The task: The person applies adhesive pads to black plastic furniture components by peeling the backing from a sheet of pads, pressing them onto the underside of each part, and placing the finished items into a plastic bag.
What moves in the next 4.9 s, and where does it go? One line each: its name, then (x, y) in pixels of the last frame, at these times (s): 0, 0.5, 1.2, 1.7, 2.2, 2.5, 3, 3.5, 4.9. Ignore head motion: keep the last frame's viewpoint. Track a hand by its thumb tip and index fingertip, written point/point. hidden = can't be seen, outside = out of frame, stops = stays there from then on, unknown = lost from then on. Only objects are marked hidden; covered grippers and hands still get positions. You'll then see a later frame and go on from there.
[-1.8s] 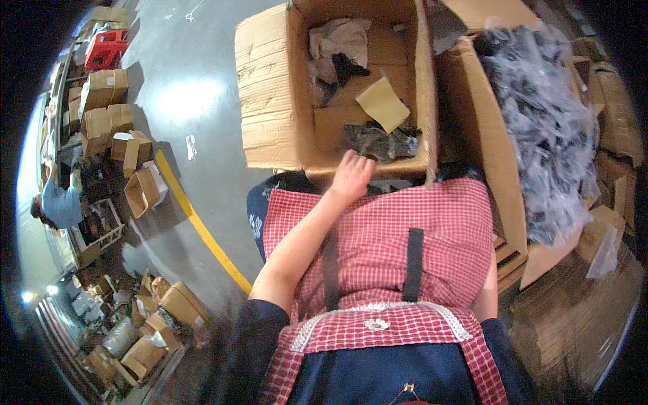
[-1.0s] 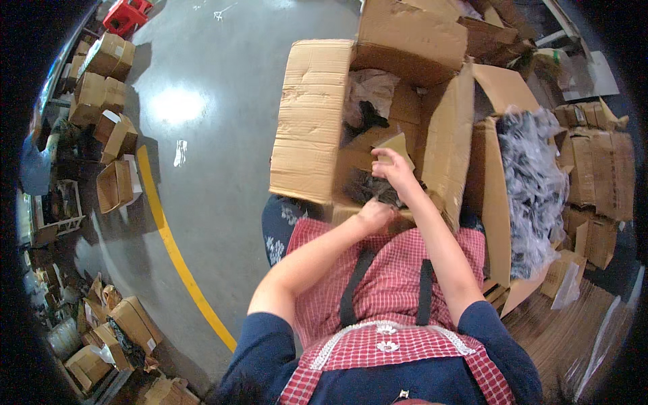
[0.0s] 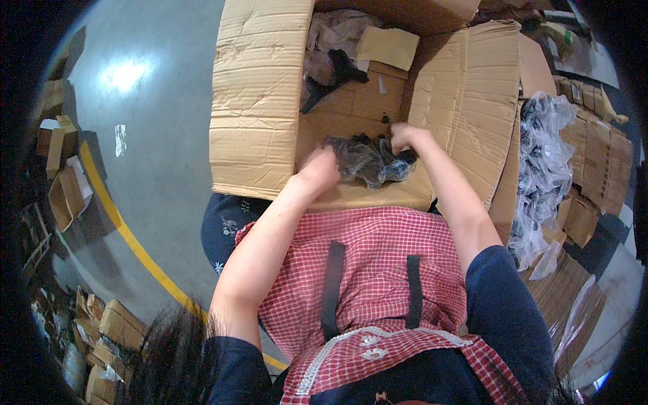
stack of black plastic furniture legs: (398, 157) (388, 163) (349, 132) (383, 145) (375, 144) (369, 141) (388, 140) (388, 147) (371, 149)
clear plastic bag: (388, 162) (381, 164) (349, 117) (373, 136) (366, 128) (366, 121) (385, 129) (378, 139) (354, 175)
left hand: (335, 169)/(326, 155) (337, 164)/(332, 157) (337, 113)/(340, 104) (349, 124)/(358, 115) (348, 121)/(355, 113) (349, 122)/(355, 115) (352, 131)/(353, 130) (350, 140)/(341, 139) (389, 146)/(384, 146)
right hand: (394, 150)/(394, 137) (409, 169)/(405, 163) (370, 148)/(365, 122) (392, 116)/(399, 99) (392, 144)/(392, 127) (379, 139)/(376, 129) (414, 140)/(410, 131) (417, 146)/(412, 137) (398, 153)/(392, 144)

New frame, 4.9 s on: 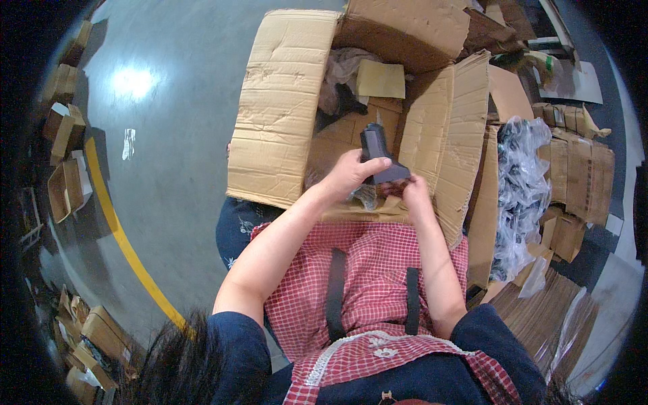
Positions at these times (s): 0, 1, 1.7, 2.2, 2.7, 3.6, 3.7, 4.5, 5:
yellow sheet of adhesive pads: (381, 80) (381, 80) (381, 79) (418, 125) (452, 253) (519, 344) (513, 348) (416, 339) (421, 338)
stack of black plastic furniture legs: (381, 157) (389, 151) (349, 141) (352, 128) (334, 280) (384, 316) (380, 318) (382, 336) (379, 369)
left hand: (388, 165)/(382, 168) (382, 165)/(384, 175) (352, 156)/(355, 164) (363, 167)/(368, 166) (346, 308)/(353, 278) (364, 341)/(376, 329) (363, 340)/(375, 328) (396, 343)/(397, 322) (389, 367)/(400, 353)
right hand: (393, 175)/(387, 168) (405, 138)/(397, 117) (409, 88)/(404, 86) (451, 128)/(453, 127) (477, 259)/(481, 240) (535, 302)/(528, 303) (528, 310)/(522, 309) (431, 340)/(457, 288) (467, 311)/(471, 264)

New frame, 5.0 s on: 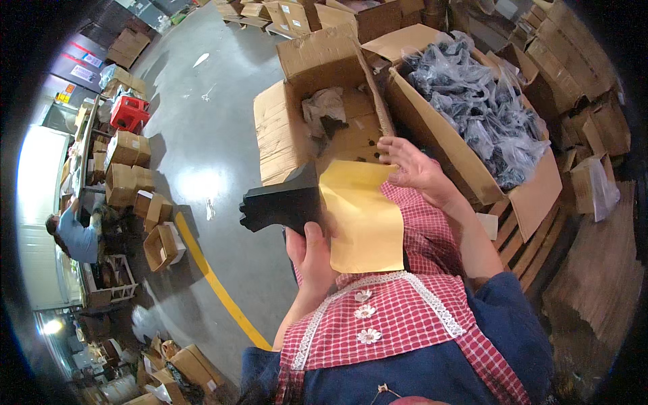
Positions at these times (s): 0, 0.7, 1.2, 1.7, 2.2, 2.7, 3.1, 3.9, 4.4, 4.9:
yellow sheet of adhesive pads: (361, 215) (364, 209) (344, 211) (352, 228) (357, 238) (364, 242) (365, 249) (381, 265) stops
stack of black plastic furniture legs: (283, 204) (267, 205) (268, 198) (283, 207) (282, 202) (296, 202) (303, 201) (348, 200) stops
left hand: (311, 221)/(308, 201) (289, 223)/(288, 203) (294, 216)/(291, 198) (316, 227)/(315, 204) (314, 219)/(311, 200) (330, 224)/(323, 209) (332, 219)/(330, 211) (367, 226)/(361, 223) (372, 227)/(368, 217) (362, 228)/(359, 220)
right hand: (390, 174)/(382, 144) (397, 170)/(375, 159) (396, 224)/(360, 217) (350, 232)/(336, 199) (357, 218)/(346, 201) (352, 213)/(351, 196) (368, 221)/(358, 210) (390, 193)/(393, 187) (377, 205)/(371, 202) (389, 239)/(387, 229)

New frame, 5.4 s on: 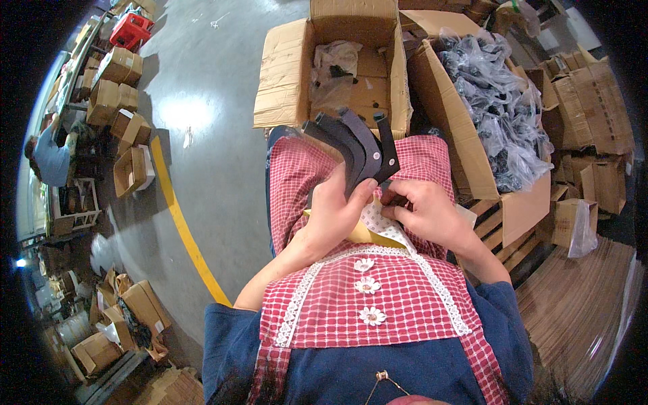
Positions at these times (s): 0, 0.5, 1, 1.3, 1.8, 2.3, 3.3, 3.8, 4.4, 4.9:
yellow sheet of adhesive pads: (373, 226) (377, 227) (375, 229) (376, 229) (373, 231) (382, 233) (390, 237) (394, 239) stops
stack of black plastic furniture legs: (356, 150) (351, 150) (354, 152) (356, 153) (359, 154) (375, 163) (394, 184) (402, 192) (393, 205) (386, 208)
left hand: (371, 184)/(364, 172) (367, 184)/(361, 170) (369, 187)/(363, 172) (370, 187)/(364, 171) (372, 187)/(367, 174) (382, 197)/(379, 191) (387, 211)/(379, 194) (391, 210)/(384, 211) stops
right hand: (390, 211)/(389, 200) (387, 210)/(384, 197) (383, 218)/(380, 209) (387, 212)/(384, 202) (387, 216)/(381, 202) (403, 175)/(403, 166) (394, 156)/(405, 138) (402, 167)/(408, 164) (401, 189)/(391, 173) (396, 196)/(391, 183)

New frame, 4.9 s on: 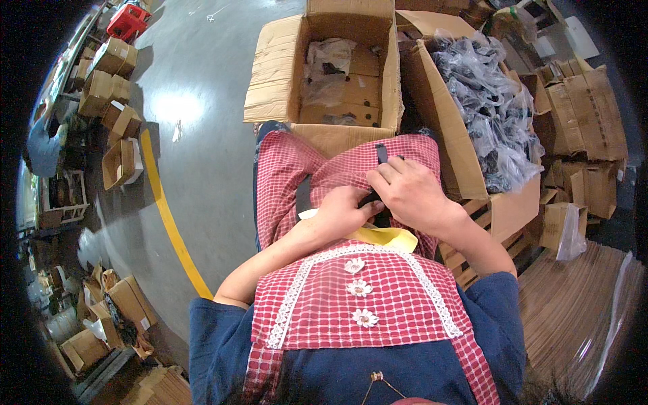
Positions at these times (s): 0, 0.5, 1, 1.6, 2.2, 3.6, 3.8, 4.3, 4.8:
yellow sheet of adhesive pads: (383, 238) (366, 231) (345, 119) (358, 110) stops
stack of black plastic furniture legs: (375, 205) (371, 172) (263, 124) (334, 143) (369, 169) (351, 181) (348, 174) (331, 165) (341, 162)
left hand: (379, 205)/(371, 211) (363, 187)/(367, 197) (273, 142)/(284, 142) (330, 179)/(324, 153) (336, 152)/(352, 152) (334, 147)/(363, 159) (341, 154)/(358, 157) (325, 148)/(348, 156) (340, 155)/(356, 160)
right hand: (385, 192)/(380, 178) (390, 229)/(391, 208) (390, 106)/(392, 95) (348, 135)/(347, 124) (401, 163)/(392, 149) (367, 154)/(356, 129) (373, 148)/(367, 134) (376, 190)/(352, 176) (367, 225)/(329, 212)

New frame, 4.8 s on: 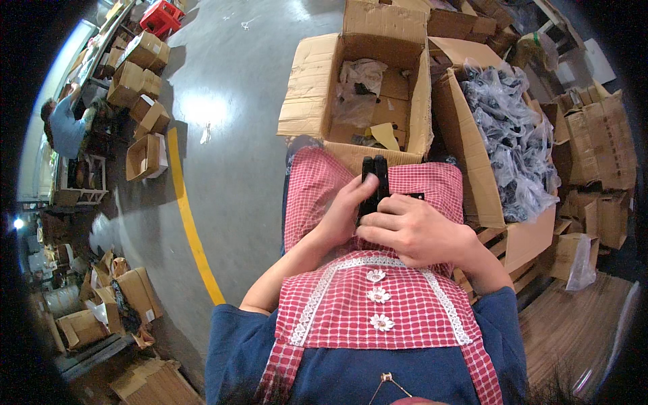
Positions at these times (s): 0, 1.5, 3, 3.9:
stack of black plastic furniture legs: (374, 184) (389, 171) (465, 229) (455, 234)
clear plastic bag: (354, 108) (361, 136) (467, 232) (472, 247)
left hand: (373, 178)/(386, 183) (351, 117)/(349, 116) (410, 207)/(425, 207) (441, 245)/(459, 247)
right hand: (393, 245)/(360, 230) (401, 171)/(402, 167) (477, 227)/(479, 212) (425, 238)/(436, 208)

